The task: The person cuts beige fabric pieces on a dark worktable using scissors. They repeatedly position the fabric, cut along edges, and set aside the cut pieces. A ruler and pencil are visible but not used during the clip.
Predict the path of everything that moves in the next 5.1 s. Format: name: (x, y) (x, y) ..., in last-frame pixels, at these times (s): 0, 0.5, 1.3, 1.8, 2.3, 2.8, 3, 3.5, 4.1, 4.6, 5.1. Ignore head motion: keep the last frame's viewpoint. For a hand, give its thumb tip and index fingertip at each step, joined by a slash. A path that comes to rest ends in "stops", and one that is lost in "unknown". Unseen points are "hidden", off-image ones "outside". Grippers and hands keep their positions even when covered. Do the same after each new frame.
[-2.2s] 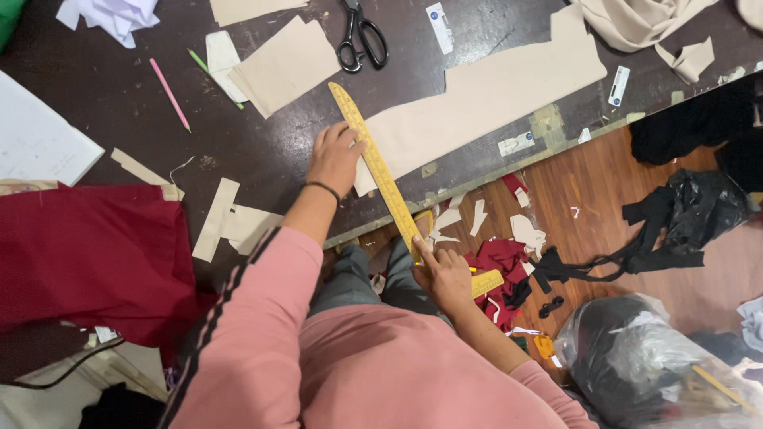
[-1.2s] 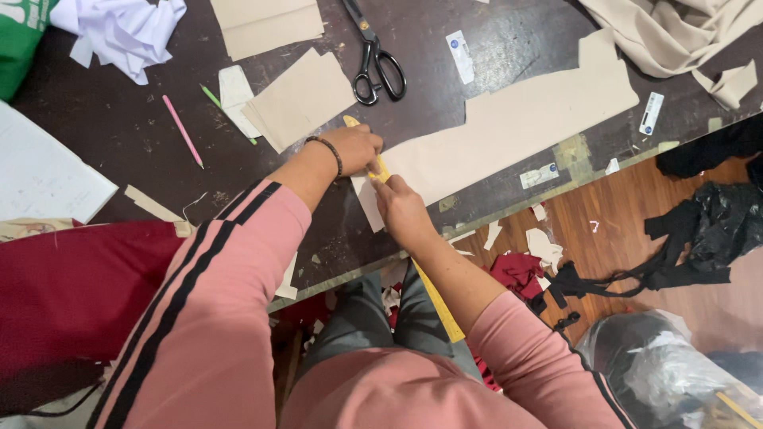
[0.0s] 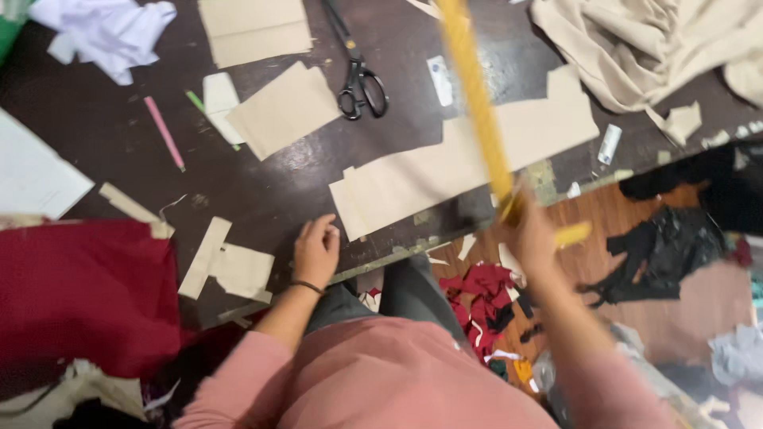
yellow L-shaped ruler: (484, 119) outside stops
black tailor's scissors: (354, 57) (354, 57) (406, 304) (385, 279) (382, 271) (379, 256) (373, 247) (369, 233) (419, 69) (427, 40) (425, 43)
yellow pencil: (510, 205) (495, 49) stops
left hand: (334, 232)/(335, 216) (355, 239)/(337, 237) (354, 239)/(342, 206) (353, 241)/(341, 204) (355, 242)/(342, 204) (355, 243)/(342, 204) (354, 242)/(342, 203) (354, 243)/(341, 204) (298, 228)/(298, 211) (262, 143)/(252, 143) (270, 134)/(267, 129)
right hand: (499, 224)/(522, 184) (386, 97)/(400, 98) (409, 329)/(414, 330) (374, 303)/(390, 310) (365, 290)/(386, 303) (364, 279)/(383, 290) (360, 270)/(377, 282) (356, 255)/(377, 270) (419, 108)/(441, 92) (422, 87)/(430, 64) (418, 107)/(422, 94)

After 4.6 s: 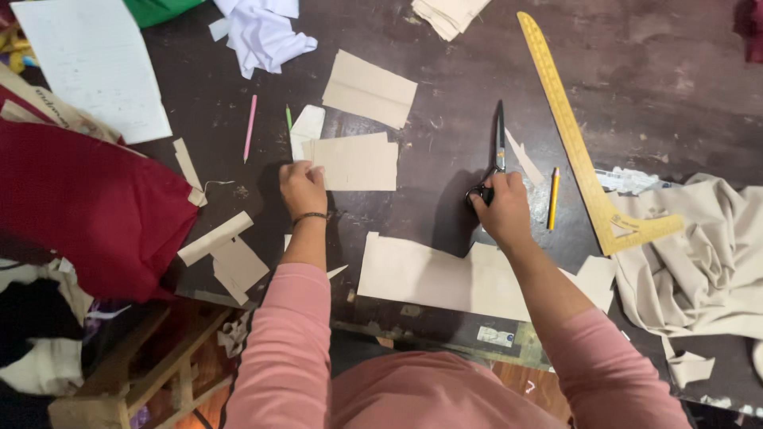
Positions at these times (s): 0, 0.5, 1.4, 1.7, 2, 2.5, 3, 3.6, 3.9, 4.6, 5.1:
beige fabric rectangle: (352, 162) (347, 159) (354, 164) (353, 164) (353, 164) (355, 158) (408, 267) (402, 276) stops
left hand: (318, 169)/(310, 165) (327, 173)/(327, 169) (319, 168)/(320, 169) (323, 172)/(325, 172) (318, 162)/(316, 157) (351, 169)/(351, 159) (377, 269)/(367, 247) (362, 270)/(353, 253) stops
right hand: (474, 200)/(490, 187) (459, 220)/(468, 212) (457, 238)/(460, 232) (460, 239)/(463, 233) (462, 238)/(465, 233) (445, 232)/(452, 219) (442, 271)/(448, 273) (434, 283)/(442, 281) (433, 282)/(441, 279) (435, 279)/(442, 280) (438, 277)/(449, 278)

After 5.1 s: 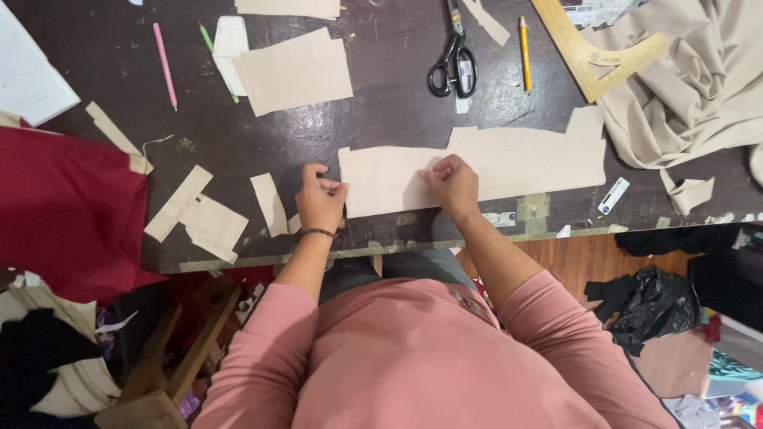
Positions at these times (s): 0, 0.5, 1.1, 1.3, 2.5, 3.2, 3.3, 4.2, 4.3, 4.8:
black tailor's scissors: (457, 33) (450, 42) (453, 270) (442, 250) (437, 237) (437, 217) (437, 215) (433, 199) (433, 195) (431, 71)
beige fabric rectangle: (386, 184) (395, 183) (395, 183) (395, 183) (395, 183) (395, 183) (395, 183) (371, 183) (368, 182) (362, 186)
left hand: (344, 188)/(326, 172) (388, 199)/(400, 179) (399, 203)/(415, 164) (401, 202)/(415, 162) (401, 206)/(415, 163) (400, 207)/(415, 164) (399, 206)/(414, 164) (350, 193)/(361, 175) (332, 181)/(324, 160) (327, 200)/(315, 174)
right hand: (424, 175)/(436, 174) (438, 80)/(457, 72) (434, 292)/(442, 300) (428, 272)/(439, 281) (422, 259)/(435, 274) (420, 236)/(434, 255) (420, 236)/(435, 253) (422, 231)/(445, 239) (425, 223)/(447, 229) (415, 125)/(445, 88)

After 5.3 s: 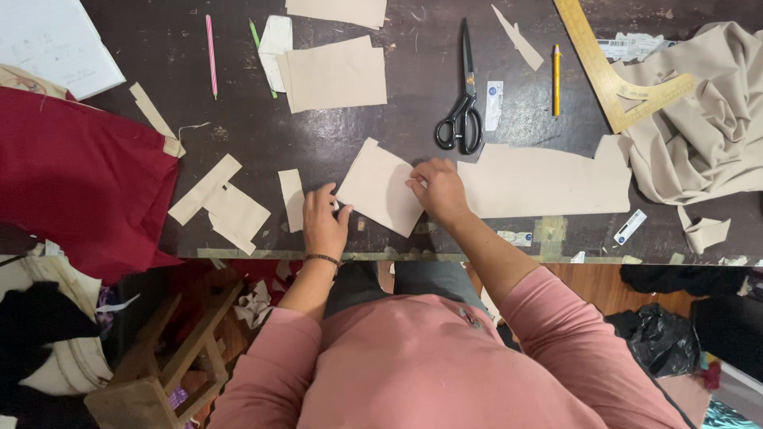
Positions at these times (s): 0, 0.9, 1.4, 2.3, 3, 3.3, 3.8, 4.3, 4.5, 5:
black tailor's scissors: (469, 93) (469, 93) (469, 93) (469, 93) (470, 95) (466, 155) (461, 268) (448, 249) (448, 247) (442, 237)
left hand: (349, 208)/(333, 188) (355, 200)/(348, 194) (344, 187)/(338, 183) (343, 185)/(337, 182) (389, 220)/(380, 179) (390, 222)/(381, 176) (395, 230)/(386, 174) stops
right hand: (411, 183)/(414, 177) (425, 202)/(427, 197) (397, 233)/(401, 232) (396, 234)/(401, 233) (452, 140)/(472, 127) (461, 197)/(460, 188) (451, 293)/(466, 288) (444, 282)/(462, 281) (441, 281)/(462, 282) (437, 269)/(460, 273)

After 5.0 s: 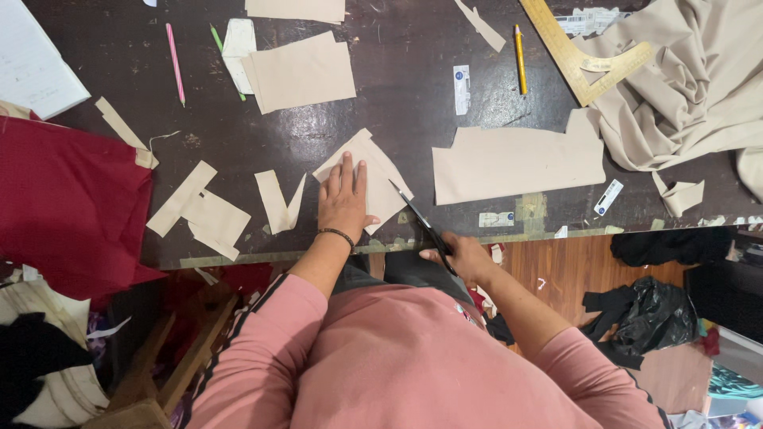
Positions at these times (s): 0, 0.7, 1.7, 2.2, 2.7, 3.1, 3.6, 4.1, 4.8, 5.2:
black tailor's scissors: (423, 223) (405, 202) (395, 183) (419, 190) (433, 204) (432, 242) (442, 287) (424, 259) (424, 258) (420, 250)
beige fabric rectangle: (365, 185) (365, 185) (365, 185) (363, 186) (351, 193) (361, 193) (373, 195) stops
notched beige fabric strip: hidden (387, 162) (387, 162) (400, 144) (448, 113) stops
left hand: (376, 221)/(362, 165) (377, 222)/(363, 164) (376, 222)/(364, 163) (376, 203)/(363, 162) (342, 221)/(326, 218) (343, 220)/(332, 209) (377, 221)/(382, 180) (377, 222)/(385, 176) (378, 222)/(384, 174) (378, 222)/(379, 170)
right hand: (422, 256)/(445, 257) (402, 236)/(427, 236) (407, 219)/(416, 214) (413, 217)/(437, 221) (422, 233)/(446, 244) (420, 270)/(442, 279) (422, 306)/(441, 310) (407, 286)/(425, 290) (404, 284)/(425, 293) (402, 272)/(422, 283)

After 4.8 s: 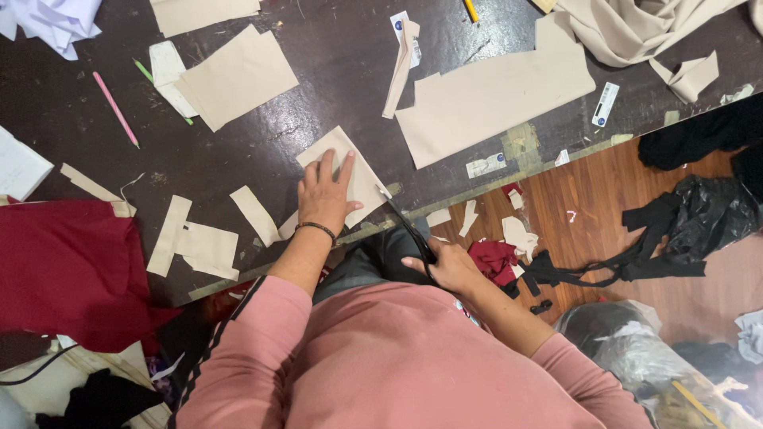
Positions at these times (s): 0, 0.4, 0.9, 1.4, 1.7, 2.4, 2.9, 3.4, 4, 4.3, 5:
black tailor's scissors: (409, 229) (402, 222) (391, 205) (375, 188) (374, 181) (385, 145) (328, 79) outside outside stops
long beige fabric piece: (496, 98) (496, 98) (496, 98) (496, 98) (496, 98) (496, 98) (496, 98) (496, 98) (471, 105) (446, 111) (446, 111)
beige fabric rectangle: (346, 176) (346, 176) (346, 176) (346, 176) (346, 176) (346, 176) (349, 180) (347, 180) (300, 194) (306, 191) (401, 154)
notched beige fabric strip: (401, 69) (401, 69) (401, 69) (401, 69) (401, 69) (401, 69) (391, 60) outside outside outside hidden
narrow beige fabric strip: hidden hidden hidden (369, 163) (369, 163) (367, 129) (369, 141) (387, 15) stops
left hand: (359, 205)/(349, 155) (359, 205)/(343, 152) (358, 207)/(342, 151) (358, 207)/(340, 149) (359, 207)/(338, 149) (356, 206)/(341, 150) (326, 166)/(308, 147) (316, 178)/(309, 178) (279, 200)/(271, 207) (289, 196)/(279, 192) (372, 169)/(364, 171)
right hand: (403, 259)/(428, 262) (397, 248)/(423, 252) (386, 236)/(413, 238) (370, 222)/(402, 225) (391, 218)/(401, 215) (396, 175)/(403, 165) (369, 116)/(372, 96) outside (408, 186)/(390, 157) (362, 187)/(360, 151) (423, 142)/(427, 138)

